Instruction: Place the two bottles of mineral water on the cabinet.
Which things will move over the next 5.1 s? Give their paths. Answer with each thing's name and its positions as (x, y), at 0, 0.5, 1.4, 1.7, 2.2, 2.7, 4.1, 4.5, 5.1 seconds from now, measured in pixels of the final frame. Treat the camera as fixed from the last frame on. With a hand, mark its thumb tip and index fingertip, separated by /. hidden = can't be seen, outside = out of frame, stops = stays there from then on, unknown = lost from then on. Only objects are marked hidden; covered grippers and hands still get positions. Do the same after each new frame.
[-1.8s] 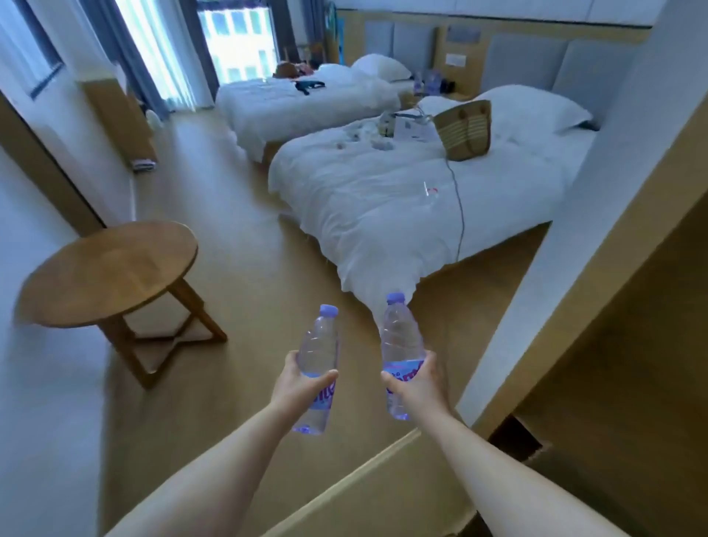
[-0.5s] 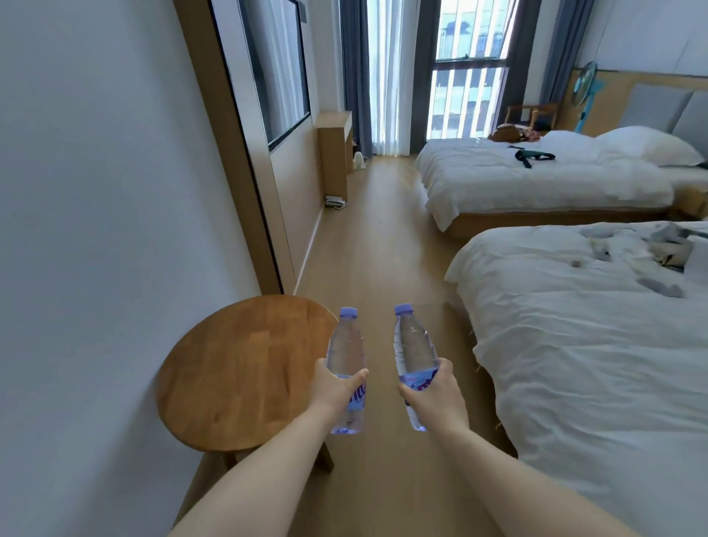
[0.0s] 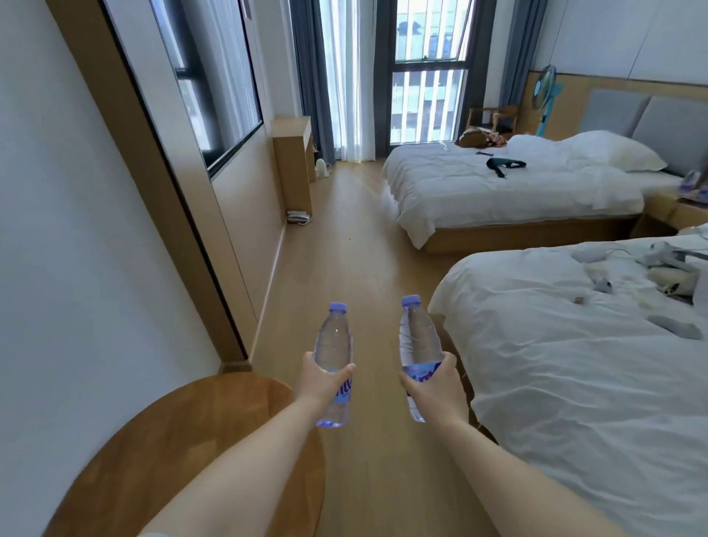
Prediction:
clear water bottle with blue cap: (333, 365) (362, 256) (342, 175) (346, 160) (329, 141) (324, 126) (300, 113) (290, 116) (278, 121)
clear water bottle with blue cap: (419, 358) (416, 250) (374, 175) (371, 158) (351, 140) (344, 125) (309, 112) (295, 114) (282, 122)
left hand: (354, 365)/(327, 359) (376, 256)/(356, 257) (351, 177)/(339, 176) (353, 160)/(342, 162) (334, 140)/(326, 144) (330, 125)/(323, 129) (303, 112)/(297, 116) (293, 112)/(287, 119) (281, 122)/(275, 121)
right hand: (396, 371)/(430, 355) (406, 258)/(425, 247) (370, 177)/(380, 174) (367, 161)/(376, 158) (348, 143)/(354, 141) (340, 127)/(346, 126) (309, 114)/(311, 113) (297, 115)/(297, 114) (286, 120)/(282, 125)

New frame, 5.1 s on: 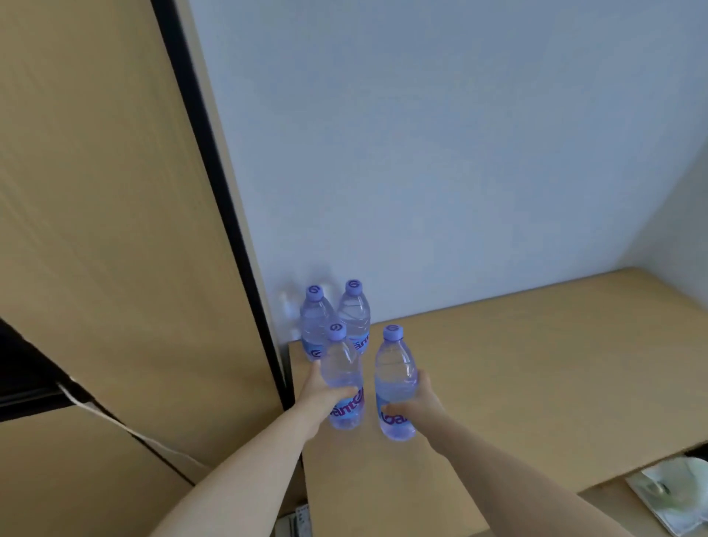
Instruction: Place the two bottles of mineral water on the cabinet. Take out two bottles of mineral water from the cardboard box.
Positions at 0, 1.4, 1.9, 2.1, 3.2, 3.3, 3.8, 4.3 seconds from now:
clear water bottle with blue cap: (342, 376) (328, 350) (328, 353) (327, 353) hidden hidden hidden hidden
clear water bottle with blue cap: (396, 383) (363, 346) (364, 350) (364, 350) hidden hidden hidden hidden
left hand: (357, 391)/(345, 361) (346, 352)/(336, 342) (339, 374)/(323, 362) (316, 409)/(322, 408) unknown
right hand: (383, 407)/(397, 386) (353, 367)/(361, 351) (368, 388)/(376, 381) (354, 406)/(360, 409) outside outside unknown

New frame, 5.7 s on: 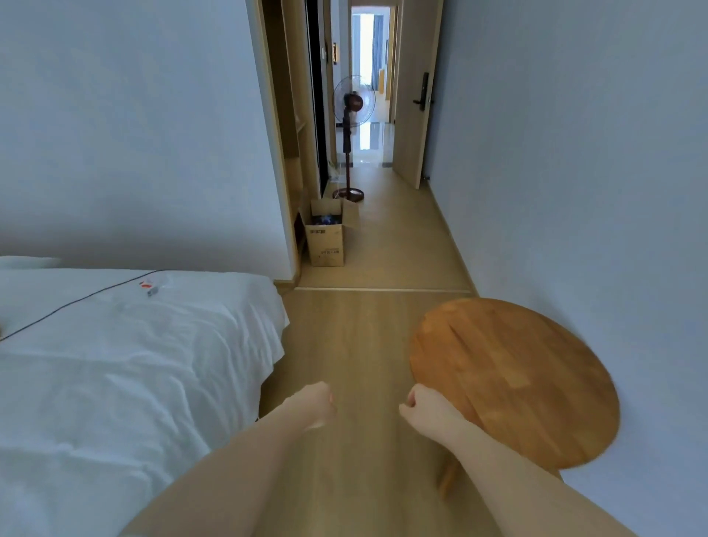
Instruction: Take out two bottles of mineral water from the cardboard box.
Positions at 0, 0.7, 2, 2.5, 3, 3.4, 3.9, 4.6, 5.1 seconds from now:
water bottle with blue and pink label: hidden hidden hidden hidden hidden hidden (332, 204) (334, 223) (330, 211)
left hand: (326, 399)/(326, 399) (331, 240)/(332, 246) unknown
right hand: (400, 403)/(409, 404) (380, 231)/(386, 237) unknown

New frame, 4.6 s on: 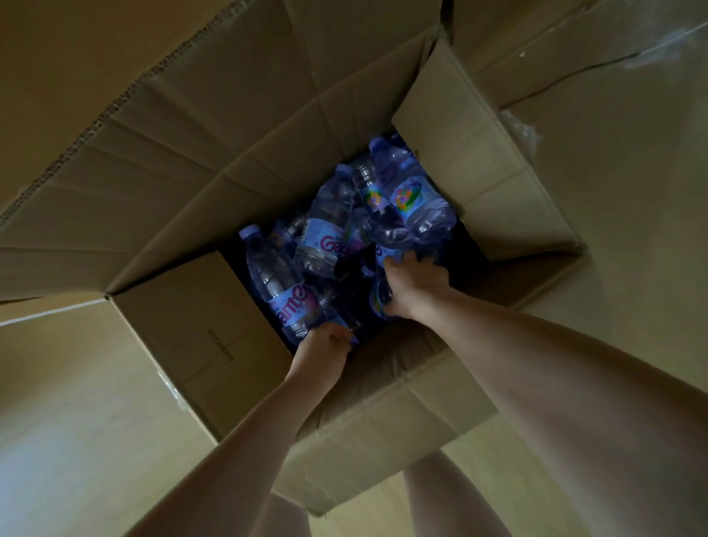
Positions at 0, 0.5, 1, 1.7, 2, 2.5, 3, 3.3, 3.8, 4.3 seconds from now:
water bottle with blue and pink label: (396, 277) (376, 280) (318, 298) (302, 301) (310, 282) (318, 295) (272, 287) (266, 292) (170, 359) hidden
water bottle with blue and pink label: (410, 193) (410, 193) (410, 193) (410, 193) (411, 198) (382, 207) (335, 269) (339, 273) (262, 352) hidden
left hand: (338, 344)/(355, 342) (348, 306)/(359, 312) (337, 278)/(331, 287) (330, 280)/(284, 285) (338, 263)/(296, 265) (342, 278)/(309, 276) (302, 270)/(279, 266) (305, 298)/(294, 271) (214, 373)/(190, 313) unknown
right hand: (385, 306)/(391, 262) (376, 264)/(402, 269) (326, 364)/(329, 334) (340, 271)/(351, 266) (425, 202)/(433, 224) (379, 197)/(374, 224) (359, 331)/(330, 301) (321, 345)/(325, 268) (190, 420)/(207, 365) unknown

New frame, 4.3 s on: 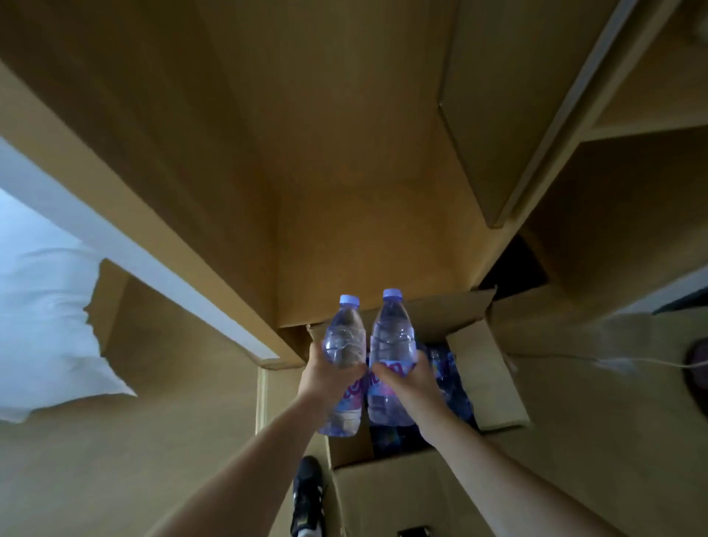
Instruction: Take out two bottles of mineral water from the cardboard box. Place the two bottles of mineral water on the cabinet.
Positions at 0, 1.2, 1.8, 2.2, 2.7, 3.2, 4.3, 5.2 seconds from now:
water bottle with blue and pink label: (344, 365) outside hidden hidden hidden outside hidden hidden
water bottle with blue and pink label: (392, 359) outside outside outside hidden outside outside hidden
left hand: (367, 365)/(337, 348) outside unknown
right hand: (373, 366)/(389, 354) outside outside outside outside outside outside unknown

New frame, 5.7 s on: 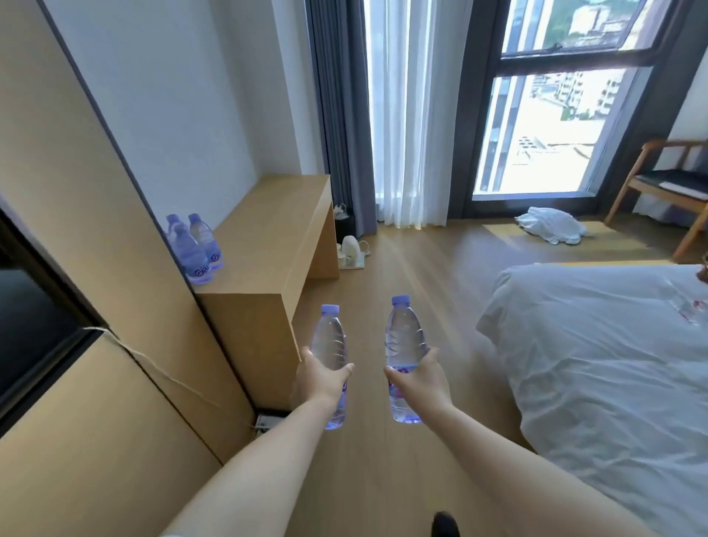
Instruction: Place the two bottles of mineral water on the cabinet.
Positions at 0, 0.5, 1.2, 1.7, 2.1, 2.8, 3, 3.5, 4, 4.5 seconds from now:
water bottle with blue and pink label: (330, 365) (331, 267) (249, 244) (223, 253) (220, 244) (215, 250) stops
water bottle with blue and pink label: (405, 359) (376, 260) (280, 231) (240, 236) (231, 232) (226, 239) stops
left hand: (351, 361)/(313, 354) (345, 261)/(319, 266) (258, 237)/(239, 242) (233, 245)/(216, 251) (230, 236)/(217, 239) (230, 243)/(218, 249) (230, 246)/(218, 249) (237, 265)/(229, 274) (243, 265)/(243, 272) (290, 306)/(290, 314)
right hand: (387, 368)/(414, 360) (366, 266)/(381, 256) (272, 235)/(282, 231) (245, 237)/(239, 240) (240, 237)/(236, 233) (237, 245)/(225, 238) (236, 248)/(225, 239) (246, 253)/(240, 254) (254, 258)/(245, 259) (279, 291)/(276, 296)

